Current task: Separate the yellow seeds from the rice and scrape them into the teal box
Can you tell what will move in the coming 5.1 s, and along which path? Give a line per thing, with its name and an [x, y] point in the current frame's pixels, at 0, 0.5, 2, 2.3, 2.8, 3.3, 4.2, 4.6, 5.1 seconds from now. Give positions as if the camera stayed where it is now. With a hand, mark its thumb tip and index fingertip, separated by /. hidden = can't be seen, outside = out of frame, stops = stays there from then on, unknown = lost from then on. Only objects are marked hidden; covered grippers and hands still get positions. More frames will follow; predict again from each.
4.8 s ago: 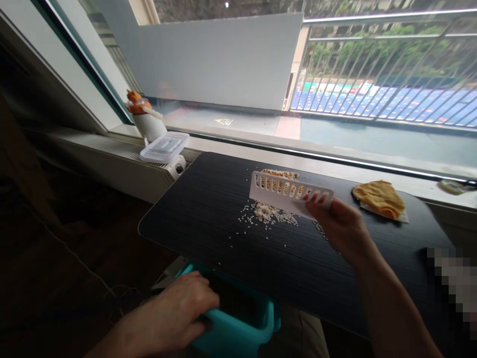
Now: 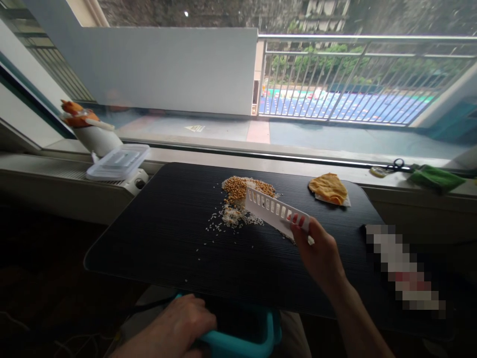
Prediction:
white slotted plastic scraper: [279, 216] [296, 225] [283, 232] [286, 239] [283, 250] [228, 275] [269, 222] [247, 236] [206, 273]
teal plastic box: [233, 329] [231, 329] [232, 333] [232, 335] [232, 337] [200, 335] [206, 331] [205, 334] [183, 333]
left hand: [189, 352]/[205, 351] [191, 350]/[207, 346] [193, 356]/[202, 356] [193, 357]/outside outside outside [164, 354]/[177, 354] [164, 353]/[173, 356] outside
right hand: [295, 225]/[291, 219] [310, 239]/[310, 235] [300, 245]/[296, 238] [303, 251]/[298, 242] [304, 259]/[298, 250] [255, 275]/[248, 277] [282, 226]/[280, 223] [264, 239]/[261, 237] [231, 263]/[228, 268]

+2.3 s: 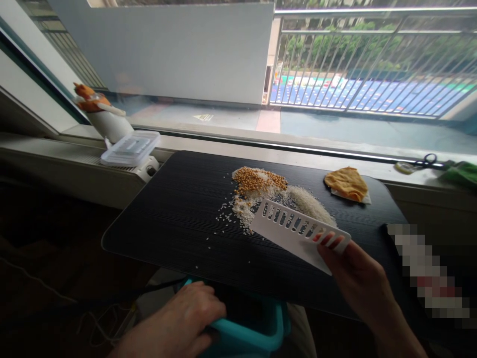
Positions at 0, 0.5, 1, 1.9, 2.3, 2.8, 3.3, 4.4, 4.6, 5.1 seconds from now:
white slotted plastic scraper: [300, 234] [296, 245] [239, 266] [281, 215] [258, 228] [217, 262] hidden [274, 207] [269, 202] [268, 216]
teal plastic box: [241, 321] [241, 323] [209, 319] [215, 316] [215, 318] [194, 315] [206, 314] stops
left hand: [203, 338]/[211, 340] [201, 339]/[209, 341] [171, 346]/[184, 347] [176, 333]/[189, 334] [176, 331]/[185, 336] [151, 334]/[162, 340] [166, 331]/[180, 333] [166, 330]/[182, 329] [166, 329]/[182, 328] [169, 326]/[180, 329]
right hand: [318, 247]/[313, 238] [319, 256]/[312, 246] [267, 268]/[259, 268] [297, 220]/[294, 217] [277, 233]/[273, 229] [243, 254]/[239, 259] unknown

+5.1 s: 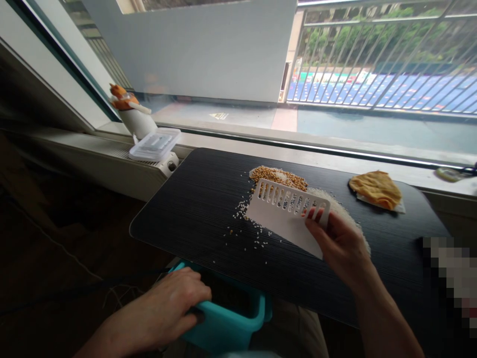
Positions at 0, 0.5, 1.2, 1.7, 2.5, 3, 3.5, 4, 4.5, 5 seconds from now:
white slotted plastic scraper: [288, 217] [278, 233] [259, 248] [321, 214] [287, 216] [303, 223] [301, 225] [300, 223] [291, 223] [264, 231]
right hand: [306, 220]/[301, 217] [299, 234]/[293, 230] [281, 250]/[273, 252] [335, 221]/[334, 216] [306, 222]/[303, 218] [321, 231]/[317, 228] [320, 233]/[316, 228] [320, 230]/[316, 225] [312, 227]/[306, 223] [285, 237]/[279, 236]

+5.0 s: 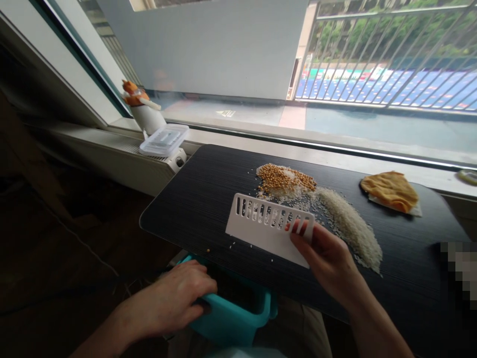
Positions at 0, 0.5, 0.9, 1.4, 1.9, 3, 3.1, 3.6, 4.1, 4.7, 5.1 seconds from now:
white slotted plastic scraper: [271, 228] [215, 251] [312, 200] [297, 200] [289, 205] [305, 213] [304, 212] [299, 213] [300, 218] [299, 226] [287, 223]
teal plastic box: [228, 302] [201, 294] [230, 302] stops
left hand: [195, 304]/[202, 310] [168, 303]/[177, 308] [194, 305]/[205, 310] [203, 304]/[209, 309] stops
right hand: [292, 235]/[286, 233] [240, 257]/[229, 259] [323, 216]/[321, 210] [312, 208]/[308, 203] [306, 215]/[299, 212] [323, 217]/[320, 211] [322, 217]/[318, 211] [319, 215]/[315, 211] [322, 218]/[315, 215] [324, 227]/[315, 223] [311, 226]/[303, 222]

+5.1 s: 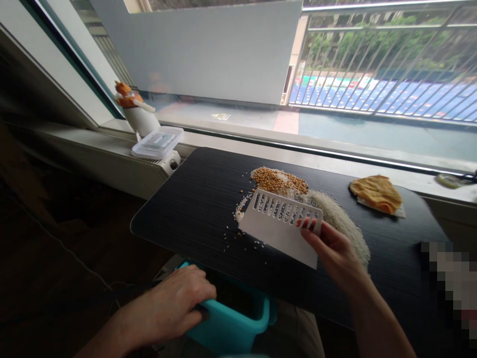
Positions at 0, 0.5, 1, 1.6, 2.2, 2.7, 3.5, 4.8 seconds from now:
white slotted plastic scraper: [281, 226] [269, 252] [281, 213] [277, 209] [271, 213] [177, 221] [240, 247] [257, 193]
teal plastic box: [227, 308] [226, 309] [226, 307] [226, 306] [179, 286] [172, 289] [198, 300] [213, 300]
left hand: [196, 309]/[204, 314] [195, 309]/[203, 316] [192, 310]/[202, 314] [191, 309]/[204, 311] [147, 296]/[155, 302] [138, 303]/[150, 307] [163, 309]/[168, 316] [179, 303]/[189, 308]
right hand: [303, 228]/[296, 224] [294, 247]/[287, 247] [297, 213]/[295, 210] [294, 209]/[293, 206] [286, 213]/[284, 209] [203, 222]/[200, 226] [259, 254]/[252, 249] [272, 199]/[266, 198]

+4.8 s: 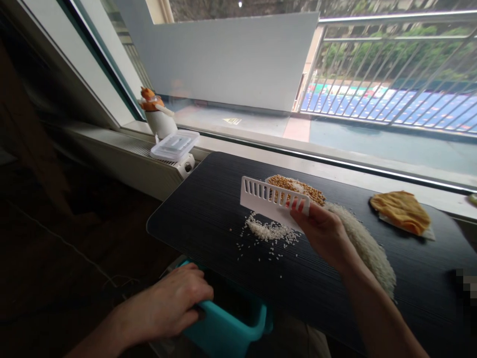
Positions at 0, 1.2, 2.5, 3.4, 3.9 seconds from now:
white slotted plastic scraper: [274, 203] [308, 199] [318, 218] [322, 220] [314, 215]
teal plastic box: [224, 310] [234, 314] [237, 316] stops
left hand: [191, 311]/[201, 317] [204, 313]/[214, 323] [207, 312]/[218, 321] [212, 317]/[221, 325] [212, 315]/[222, 325]
right hand: [290, 211]/[282, 209] [326, 206]/[319, 204] [342, 226]/[334, 223] [348, 230]/[338, 224] [336, 221]/[330, 215]

